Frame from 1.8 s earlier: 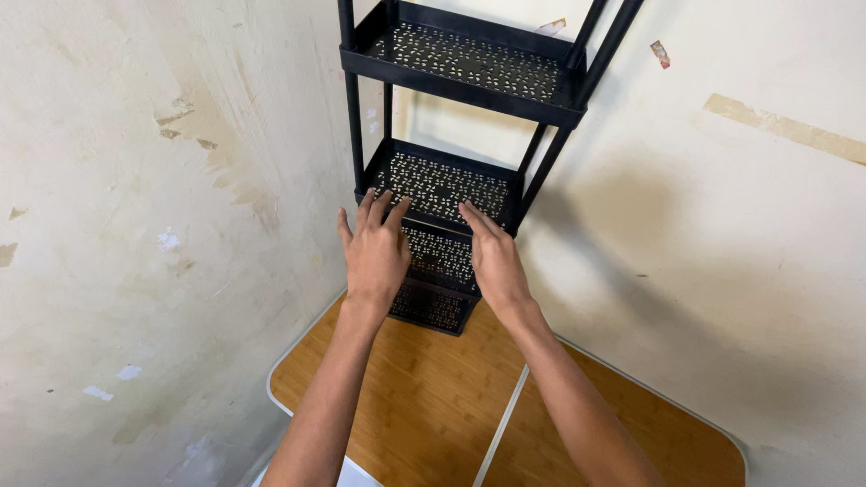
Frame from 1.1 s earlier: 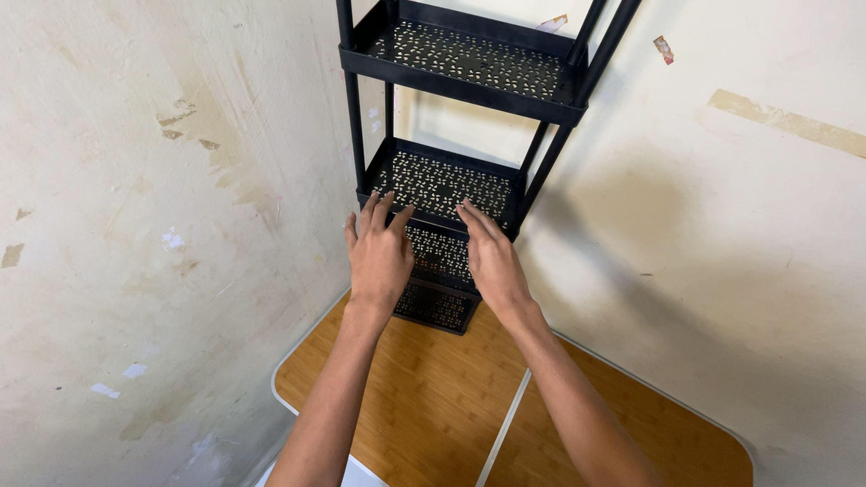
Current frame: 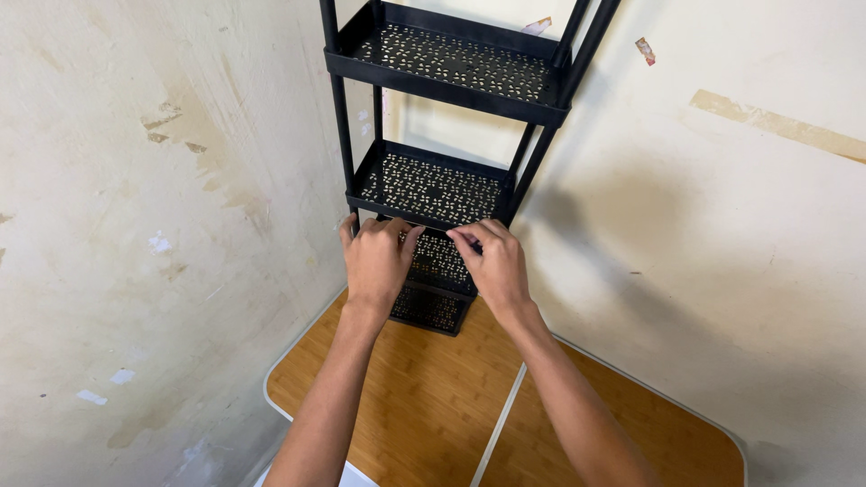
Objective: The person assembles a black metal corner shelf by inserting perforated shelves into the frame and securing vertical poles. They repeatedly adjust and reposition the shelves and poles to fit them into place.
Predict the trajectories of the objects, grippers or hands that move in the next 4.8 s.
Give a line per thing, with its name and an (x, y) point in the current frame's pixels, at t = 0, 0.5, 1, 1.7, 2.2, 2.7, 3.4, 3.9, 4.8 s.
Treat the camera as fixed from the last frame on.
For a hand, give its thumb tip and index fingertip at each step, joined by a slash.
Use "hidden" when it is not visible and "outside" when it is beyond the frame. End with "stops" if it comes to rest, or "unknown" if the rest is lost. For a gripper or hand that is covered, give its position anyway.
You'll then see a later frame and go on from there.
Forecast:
black tiered shelf rack: (433, 189) (433, 189) (433, 189) (433, 189) (433, 189) (433, 189) (438, 165) stops
left hand: (416, 232)/(408, 237) (456, 242)/(462, 199) (450, 235)/(462, 194) (361, 206)/(368, 168) (327, 79)/(319, 84) outside outside outside outside
right hand: (454, 237)/(458, 234) (520, 229)/(524, 196) (527, 223)/(518, 200) (425, 190)/(417, 164) (384, 67)/(347, 19) outside outside unknown

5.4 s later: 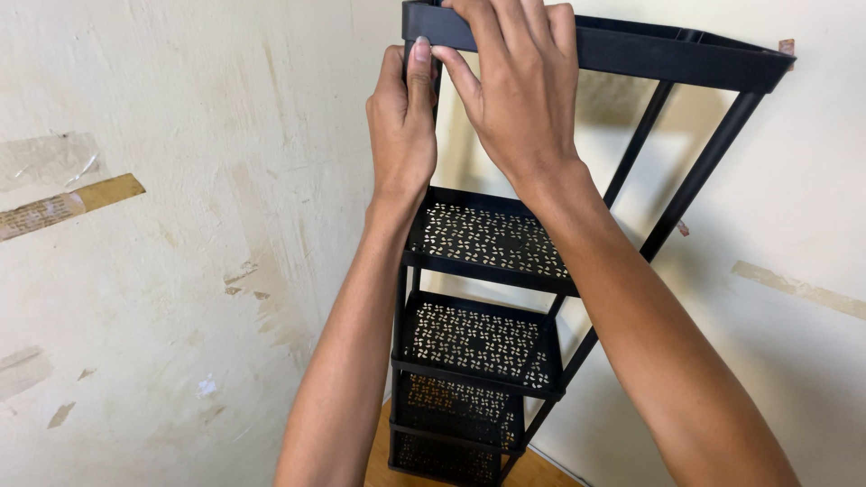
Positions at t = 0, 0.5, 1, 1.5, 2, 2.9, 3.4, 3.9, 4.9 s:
black tiered shelf rack: (480, 306) (480, 309) (481, 308) (482, 313) (480, 311) (498, 303) (488, 313) (429, 319) (412, 325)
black perforated shelf tray: (593, 46) (593, 44) (595, 41) (582, 47) (550, 35) (590, 27) (561, 26) (487, 21) (446, 24)
left hand: (418, 44)/(433, 81) (418, 41)/(443, 82) (419, 45)/(444, 78) (411, 95)/(421, 86) (394, 117)/(372, 69) (403, 118)/(383, 30) (564, 57)/outside (397, 62)/outside (365, 71)/(330, 22)
right hand: (438, 55)/(458, 11) (437, 50)/(455, 10) (448, 49)/outside (498, 71)/(493, 10) (655, 83)/(684, 39) (650, 61)/(721, 35) (598, 76)/outside (582, 61)/(597, 9) (466, 62)/(489, 11)

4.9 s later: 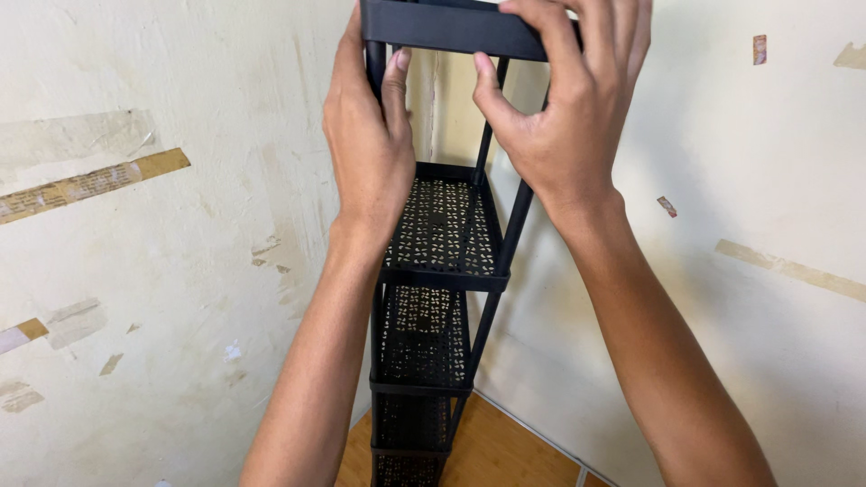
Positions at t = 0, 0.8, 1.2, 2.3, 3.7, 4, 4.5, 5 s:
black perforated shelf tray: (471, 27) (480, 19) (481, 20) (475, 19) (470, 13) (469, 18) (477, 14) (456, 7)
left hand: (396, 64)/(366, 19) (390, 35)/(419, 85) (393, 36)/(412, 98) (379, 28)/(407, 88) (378, 16)/(404, 85) (383, 18)/(408, 87) (377, 68)/(332, 12) (337, 42)/outside
right hand: (487, 60)/(509, 17) (433, 55)/outside (438, 60)/outside (455, 57)/(481, 5) (460, 46)/outside (458, 51)/outside outside/(579, 13) (528, 51)/outside

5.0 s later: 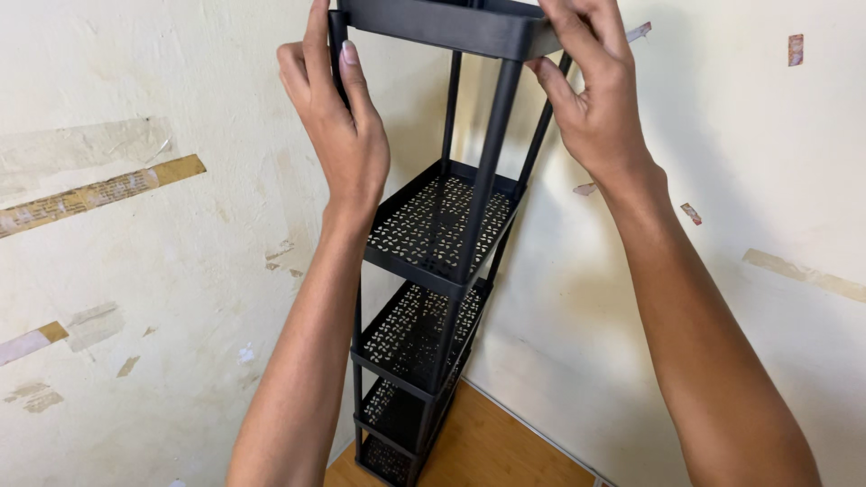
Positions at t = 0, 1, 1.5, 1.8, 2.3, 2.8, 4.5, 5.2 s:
black tiered shelf rack: (422, 295) (476, 300) (475, 301) (474, 295) (465, 299) (469, 300) (477, 298) (491, 295)
black perforated shelf tray: (460, 22) (562, 34) (553, 45) (561, 36) (564, 39) (575, 37) hidden (563, 36)
left hand: (345, 57)/(322, 7) (416, 26)/outside (409, 44)/(387, 10) (411, 35)/(422, 59) (410, 27)/(430, 79) (412, 25)/(426, 84) (412, 20)/(418, 95) (420, 23)/(410, 55)
right hand: (530, 63)/outside (525, 65)/(549, 2) (622, 72)/(657, 24) (476, 50)/(489, 13) (440, 49)/outside (443, 44)/outside unknown

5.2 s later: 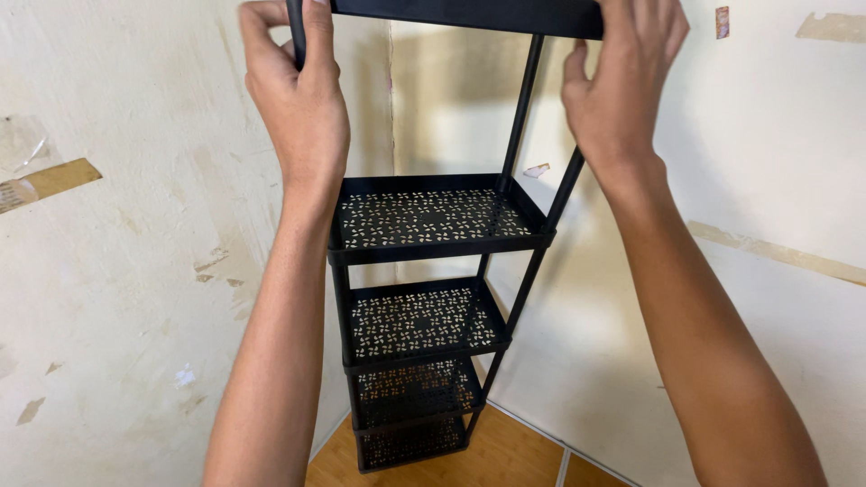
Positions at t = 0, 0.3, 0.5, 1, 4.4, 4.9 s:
black tiered shelf rack: (430, 287) (428, 285) (430, 280) (441, 269) (450, 285) (453, 282)
black perforated shelf tray: (474, 12) (483, 12) (490, 21) (494, 23) (509, 24) (527, 22)
left hand: outside/(310, 35) (315, 6)/outside (311, 11)/(314, 2) (390, 56)/(365, 1) (440, 24)/(445, 97) (437, 17)/(429, 103)
right hand: (589, 52)/outside (622, 55)/(628, 15) (632, 48)/(638, 18) (555, 55)/outside (488, 46)/outside unknown

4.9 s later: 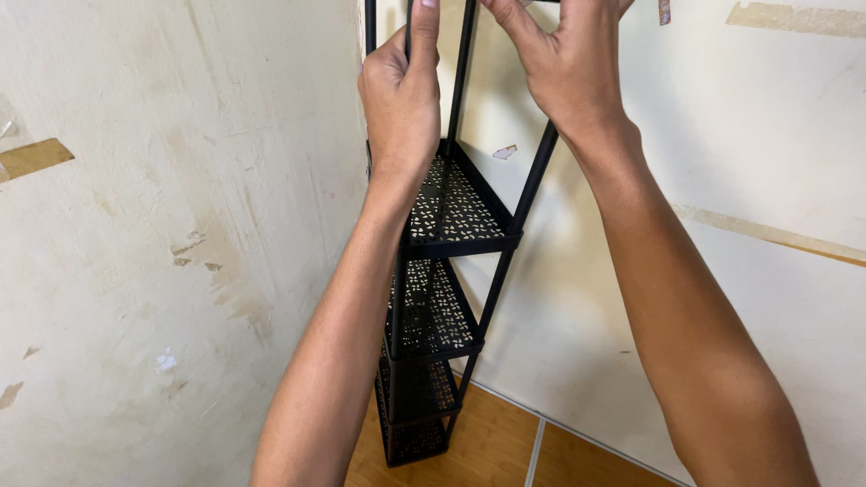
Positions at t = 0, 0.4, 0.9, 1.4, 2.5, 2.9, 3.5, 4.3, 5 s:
black tiered shelf rack: (436, 271) (443, 273) (481, 386) stops
black perforated shelf tray: (510, 12) (525, 10) (546, 8) (581, 59) (698, 295) (666, 388) outside outside outside
left hand: (426, 3)/(417, 89) (437, 13)/(406, 4) outside (525, 45)/(522, 10) (631, 325)/(625, 294) (616, 413)/(605, 393) outside/(600, 473) outside outside/(622, 467)

